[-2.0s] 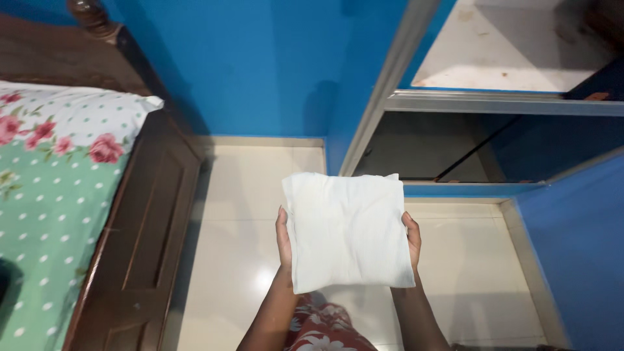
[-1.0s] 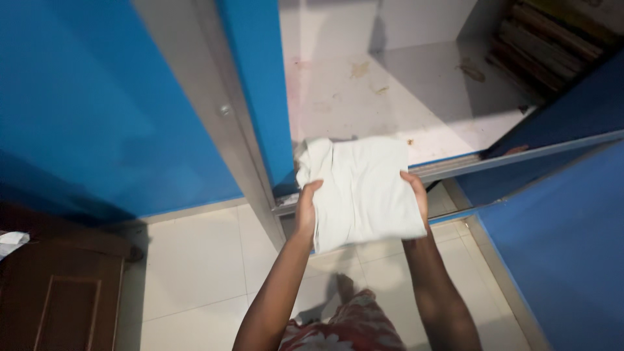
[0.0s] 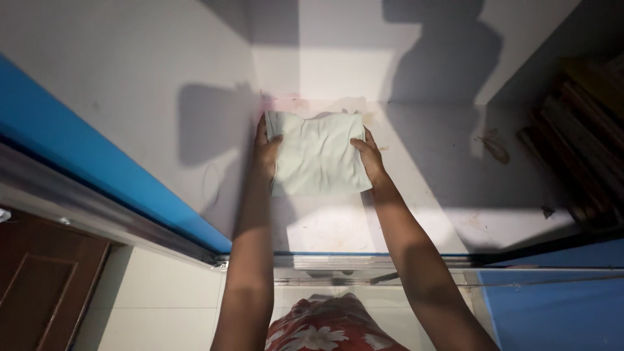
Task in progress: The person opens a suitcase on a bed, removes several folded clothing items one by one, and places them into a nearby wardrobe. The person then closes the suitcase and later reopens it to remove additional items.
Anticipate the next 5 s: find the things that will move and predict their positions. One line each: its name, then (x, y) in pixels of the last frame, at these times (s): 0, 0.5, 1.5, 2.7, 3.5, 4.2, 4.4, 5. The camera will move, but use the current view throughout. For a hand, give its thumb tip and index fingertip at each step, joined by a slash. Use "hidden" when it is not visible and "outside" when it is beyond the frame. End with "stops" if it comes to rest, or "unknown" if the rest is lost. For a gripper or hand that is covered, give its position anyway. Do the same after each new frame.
pale mint-white folded garment: (318, 153) (317, 156) (296, 117) stops
left hand: (283, 138)/(268, 114) (283, 158)/(277, 136) (250, 223)/(246, 205) outside unknown
right hand: (351, 141)/(354, 124) (345, 158)/(359, 133) (306, 190)/(304, 174) outside outside outside outside outside

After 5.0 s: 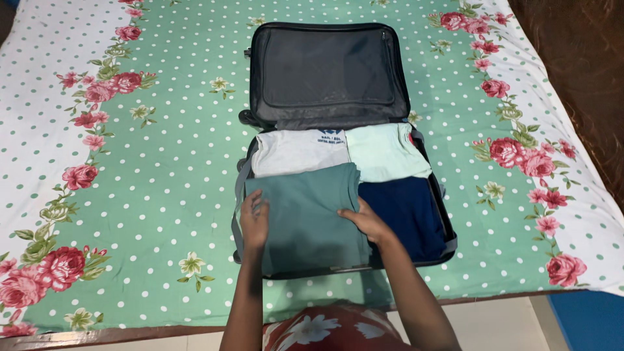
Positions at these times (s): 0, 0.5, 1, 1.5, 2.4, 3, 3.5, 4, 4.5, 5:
green folded drawstring pants: (305, 218) (317, 218) (334, 229) (364, 256) outside outside hidden hidden hidden outside
left hand: (266, 203)/(260, 192) (274, 205)/(260, 193) (268, 220)/(293, 220) (311, 218)/(325, 220) outside outside outside unknown
right hand: (339, 212)/(340, 197) (333, 214)/(327, 191) (376, 209)/(373, 186) (419, 276)/(419, 256) outside outside unknown

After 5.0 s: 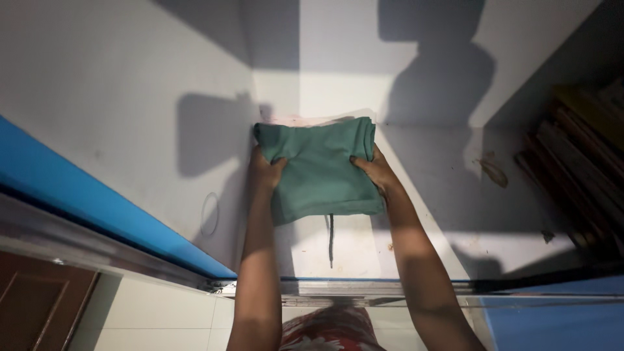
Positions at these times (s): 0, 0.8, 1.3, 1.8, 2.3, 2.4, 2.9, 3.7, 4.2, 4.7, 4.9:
green folded drawstring pants: (320, 170) (324, 143) (340, 155) (340, 155) hidden hidden hidden hidden hidden hidden hidden
left hand: (285, 160)/(266, 143) (343, 208)/(338, 205) (311, 250)/(305, 228) outside outside outside unknown
right hand: (350, 159)/(357, 141) (356, 148)/(360, 128) (346, 199)/(351, 178) outside outside outside outside outside outside outside outside

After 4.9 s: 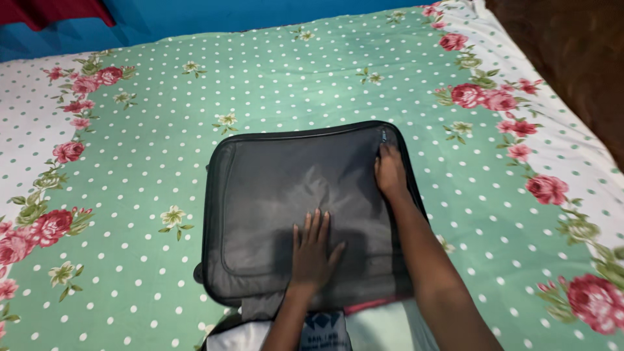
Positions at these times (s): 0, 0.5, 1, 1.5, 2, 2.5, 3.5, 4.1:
black suitcase's gray zippered divider flap: (307, 200) (308, 188) (301, 194) (305, 191) (304, 192) (295, 195) (318, 188) (299, 153)
left hand: (343, 245)/(325, 214) (342, 239)/(323, 207) (334, 255)/(316, 224) (288, 273)/(285, 262) (236, 273)/(234, 261) (238, 277)/(231, 264) (236, 259)/(233, 267) (207, 176)/(218, 185)
right hand: (379, 158)/(382, 145) (389, 136)/(390, 132) (416, 209)/(415, 205) (352, 254)/(356, 250) (233, 262)/(244, 262) (244, 270)/(239, 265) (239, 148)/(249, 139) (394, 159)/(393, 155)

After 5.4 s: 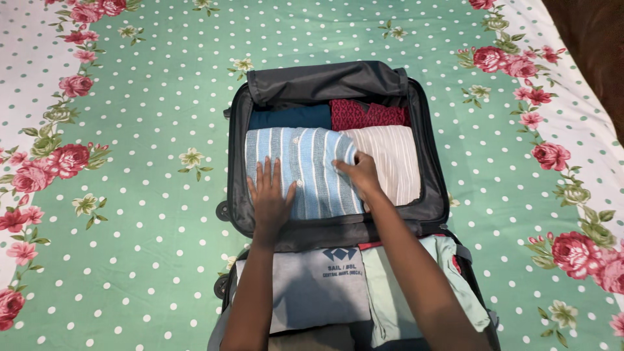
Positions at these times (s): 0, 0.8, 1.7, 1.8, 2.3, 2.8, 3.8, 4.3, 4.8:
blue striped folded shirt: (304, 173) (297, 169) (347, 333) outside outside outside outside outside hidden
left hand: (295, 185)/(276, 162) (244, 183)/(237, 171) (239, 248)/(275, 224) (252, 275)/(285, 253) outside outside outside outside unknown
right hand: (333, 163)/(336, 151) (343, 162)/(348, 134) (469, 310)/(460, 268) (480, 319)/(465, 281) outside/(417, 347) outside outside outside unknown

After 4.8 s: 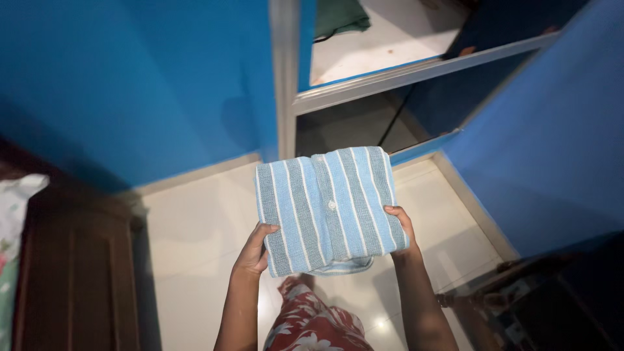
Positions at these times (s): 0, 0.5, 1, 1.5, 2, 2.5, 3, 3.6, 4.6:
blue striped folded shirt: (330, 211) (332, 148) (322, 64) (368, 2) (369, 20) (364, 19) outside outside hidden
left hand: (273, 226)/(283, 213) (281, 168)/(288, 155) (285, 100)/(284, 91) (336, 16)/(332, 18) (335, 58)/(329, 25) (315, 52)/(328, 30) (340, 61)/(332, 43) (330, 110)/(320, 101) (192, 340)/(169, 342)
right hand: (389, 207)/(369, 201) (393, 148)/(374, 142) (375, 53)/(360, 51) (407, 16)/(393, 8) (395, 25)/(383, 32) (377, 32)/(385, 34) (361, 39)/(362, 21) (336, 72)/(330, 64) (164, 247)/(150, 257)

